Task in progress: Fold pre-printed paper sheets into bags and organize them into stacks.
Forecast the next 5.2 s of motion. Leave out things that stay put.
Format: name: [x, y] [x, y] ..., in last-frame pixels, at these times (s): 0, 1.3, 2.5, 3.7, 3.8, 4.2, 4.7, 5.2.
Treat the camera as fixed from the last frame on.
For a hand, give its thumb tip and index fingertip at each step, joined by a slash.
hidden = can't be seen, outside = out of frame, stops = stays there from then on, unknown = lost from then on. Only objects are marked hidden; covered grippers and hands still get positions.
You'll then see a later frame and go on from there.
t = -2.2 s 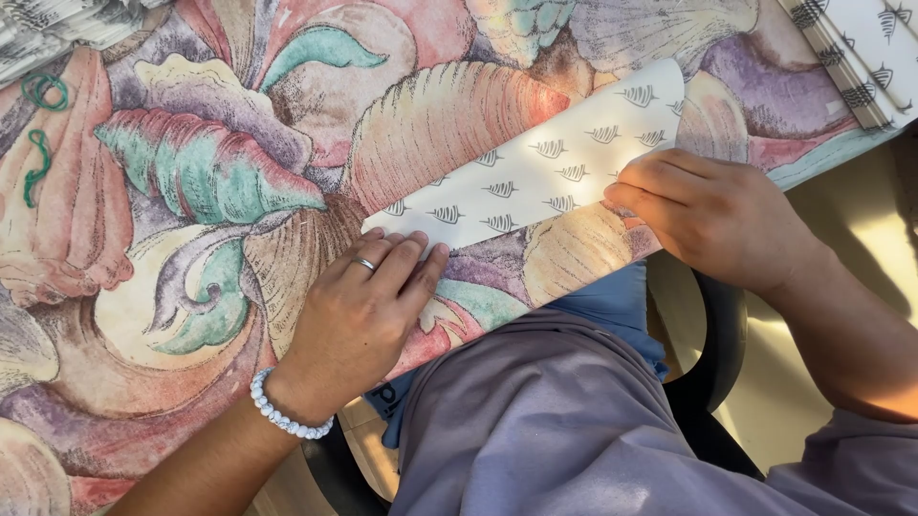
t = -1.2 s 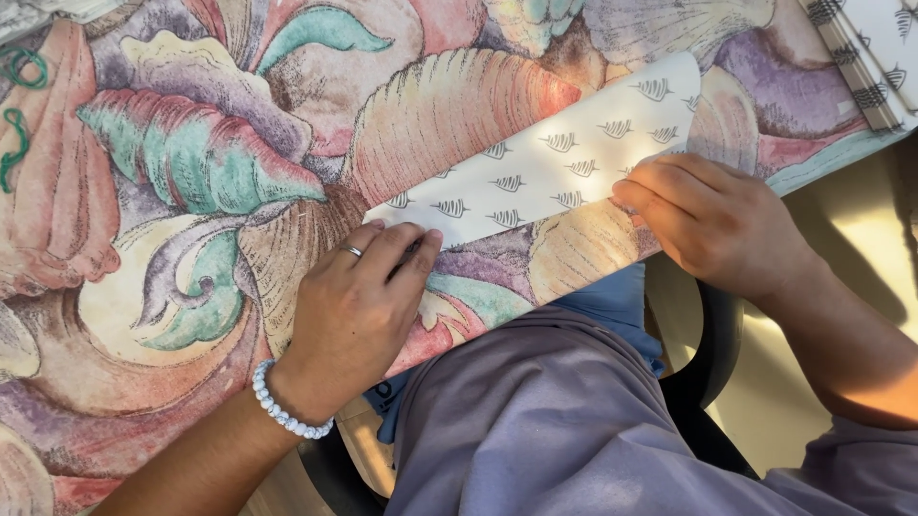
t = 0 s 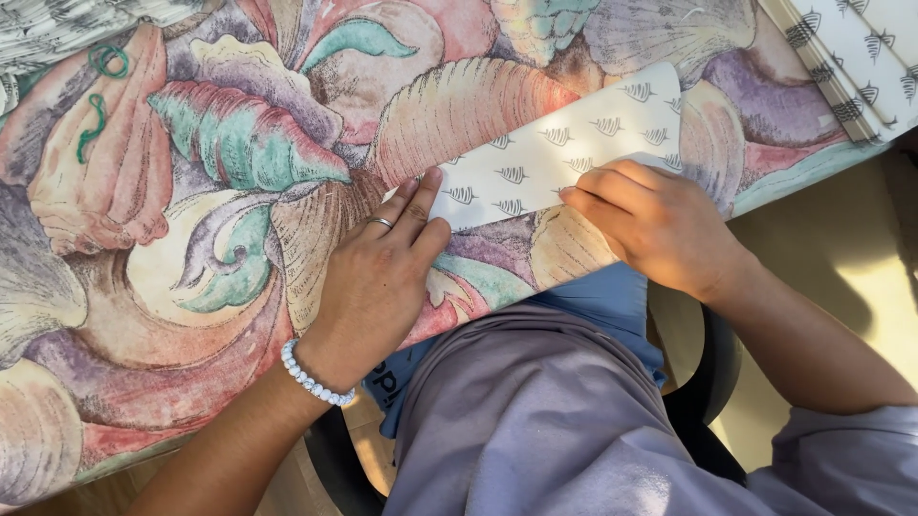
folded patterned paper bag: [545, 155] [531, 158] [538, 148] [531, 157] [539, 148] [531, 130] [669, 106] [812, 21]
left hand: [404, 254]/[432, 238] [434, 259]/[487, 208] [442, 220]/[491, 190] [441, 231]/[486, 196] [442, 227]/[487, 194] [464, 172]/[479, 117] [589, 164]/[575, 139] [573, 470]/[576, 423]
right hand: [592, 194]/[573, 196] [633, 100]/[610, 87] [610, 186]/[606, 193] [616, 96]/[621, 85] [629, 67]/[654, 100] [660, 106]/[675, 66] [670, 134]/[772, 76] outside

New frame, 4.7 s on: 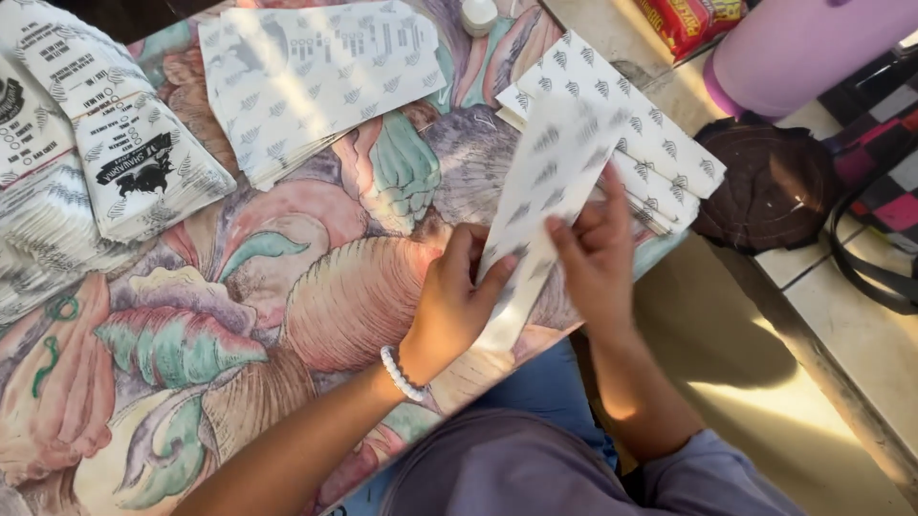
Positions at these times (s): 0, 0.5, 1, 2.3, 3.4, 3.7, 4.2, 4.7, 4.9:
folded patterned paper bag: [548, 208] [628, 137] [650, 135] stops
small batch of printed paper sheets: hidden hidden hidden [330, 105] [359, 214] [384, 235] [369, 197] [381, 207] [374, 205]
left hand: [503, 260]/[489, 244] [449, 493]/[458, 464] [332, 294]/[276, 257] [329, 181]/[331, 184] [241, 237]/[292, 211] [300, 251]/[311, 248] [260, 227]/[267, 213] [273, 243]/[265, 230] [259, 226]/[262, 220]
right hand: [567, 221]/[624, 167] [591, 98]/[615, 16] [370, 149]/[354, 144] [352, 154]/[340, 148] [414, 277]/[398, 271] [443, 198]/[474, 72] [451, 169]/[483, 74] [457, 171]/[484, 84] [452, 174]/[476, 95]

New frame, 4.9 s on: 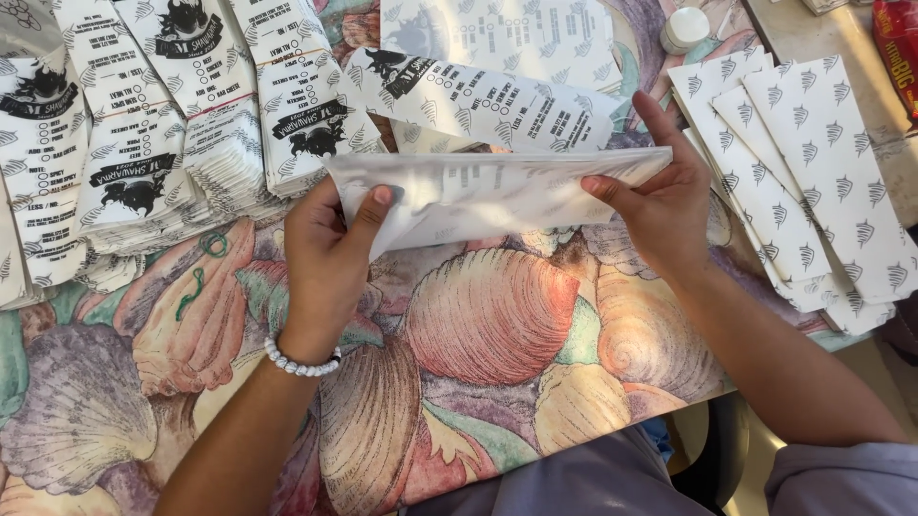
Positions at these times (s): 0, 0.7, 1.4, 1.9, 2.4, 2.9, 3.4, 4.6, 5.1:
small batch of printed paper sheets: [499, 193] [462, 269] [513, 233] [536, 195] [484, 161] [451, 163] [455, 178] [475, 157] [478, 179]
single printed paper sheet: [488, 103] [479, 87] [507, 71] [472, 47] [479, 82] stops
small white jar: [684, 30] [684, 30] outside [586, 67] [538, 56] stops
left hand: [388, 191]/[388, 184] [367, 249]/[370, 240] [461, 170]/[464, 117] [489, 130]/[456, 141] [405, 136]/[409, 118] [337, 170]/[326, 153] [326, 169]/[316, 159] [380, 196]/[343, 171] [378, 186]/[353, 175]
right hand: [585, 179]/[638, 99] [556, 91]/[563, 29] outside [593, 64]/[603, 51] [615, 23]/outside [557, 158]/[590, 79] [556, 167]/[594, 83] [570, 165]/[626, 80] [566, 173]/[593, 99]

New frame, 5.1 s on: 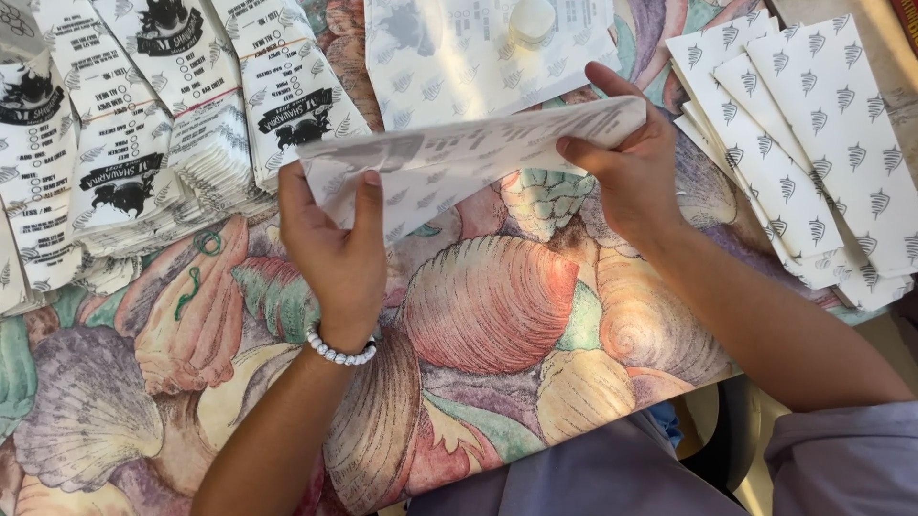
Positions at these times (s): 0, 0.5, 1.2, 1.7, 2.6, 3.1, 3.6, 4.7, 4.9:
small batch of printed paper sheets: [466, 161] [444, 134] [431, 145] [506, 308] [506, 302] [512, 308] [508, 306] stops
left hand: [364, 172]/[339, 161] [361, 165]/[336, 155] [364, 181]/[341, 168] [393, 236]/[391, 204] [406, 235]/[417, 236] [418, 243]/[426, 241] [378, 248]/[379, 247] [417, 249]/[432, 232] [393, 249]/[417, 234]
right hand: [556, 150]/[581, 73] [557, 87]/outside [474, 70]/[474, 72] [493, 218]/[486, 212] [511, 220]/[502, 217] [514, 232]/[486, 231] [510, 224]/[473, 225] [501, 228]/[466, 227] [507, 230]/[459, 228]

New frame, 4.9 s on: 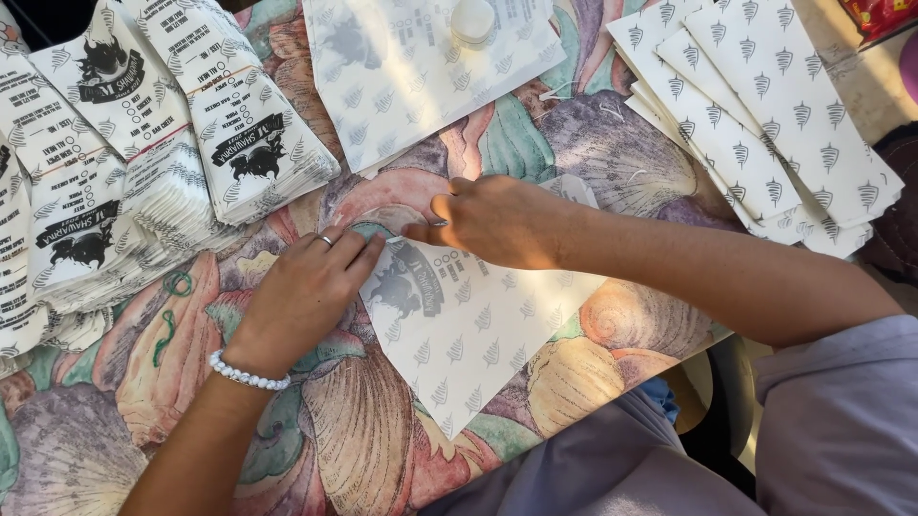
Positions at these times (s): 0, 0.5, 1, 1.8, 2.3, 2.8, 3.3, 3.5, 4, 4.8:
left hand: [357, 263]/[380, 244] [368, 260]/[376, 252] [363, 266]/[378, 242] [387, 279]/[390, 238] [386, 284]/[393, 235] [388, 289]/[408, 238] [413, 286]/[425, 223] [406, 289]/[425, 231] [415, 281]/[425, 226] [431, 259]/[449, 216]
right hand: [468, 229]/[421, 233] [473, 222]/[421, 236] [463, 223]/[430, 234] [536, 195]/[503, 204] [555, 209]/[511, 209] [539, 222]/[496, 216] [556, 196]/[515, 208] [568, 201]/[520, 207] [569, 213]/[496, 212] [547, 209]/[484, 207]

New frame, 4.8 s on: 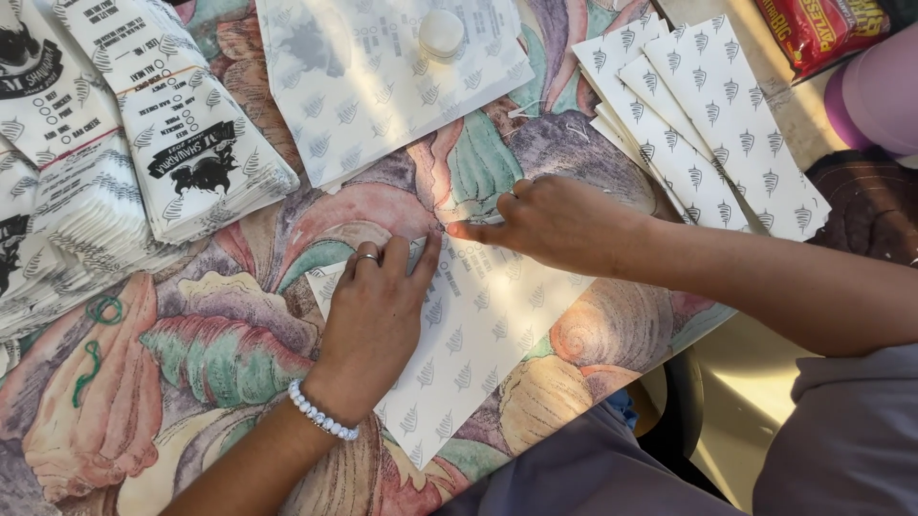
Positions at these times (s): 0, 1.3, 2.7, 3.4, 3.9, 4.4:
left hand: [415, 283]/[433, 238] [397, 295]/[406, 253] [408, 293]/[407, 247] [403, 292]/[404, 245] [395, 286]/[399, 248] [389, 290]/[390, 252]
right hand: [533, 233]/[469, 230] [499, 243]/[486, 232] [455, 255]/[447, 249] [448, 265]/[431, 252] [522, 237]/[506, 224] [508, 247]/[498, 236]

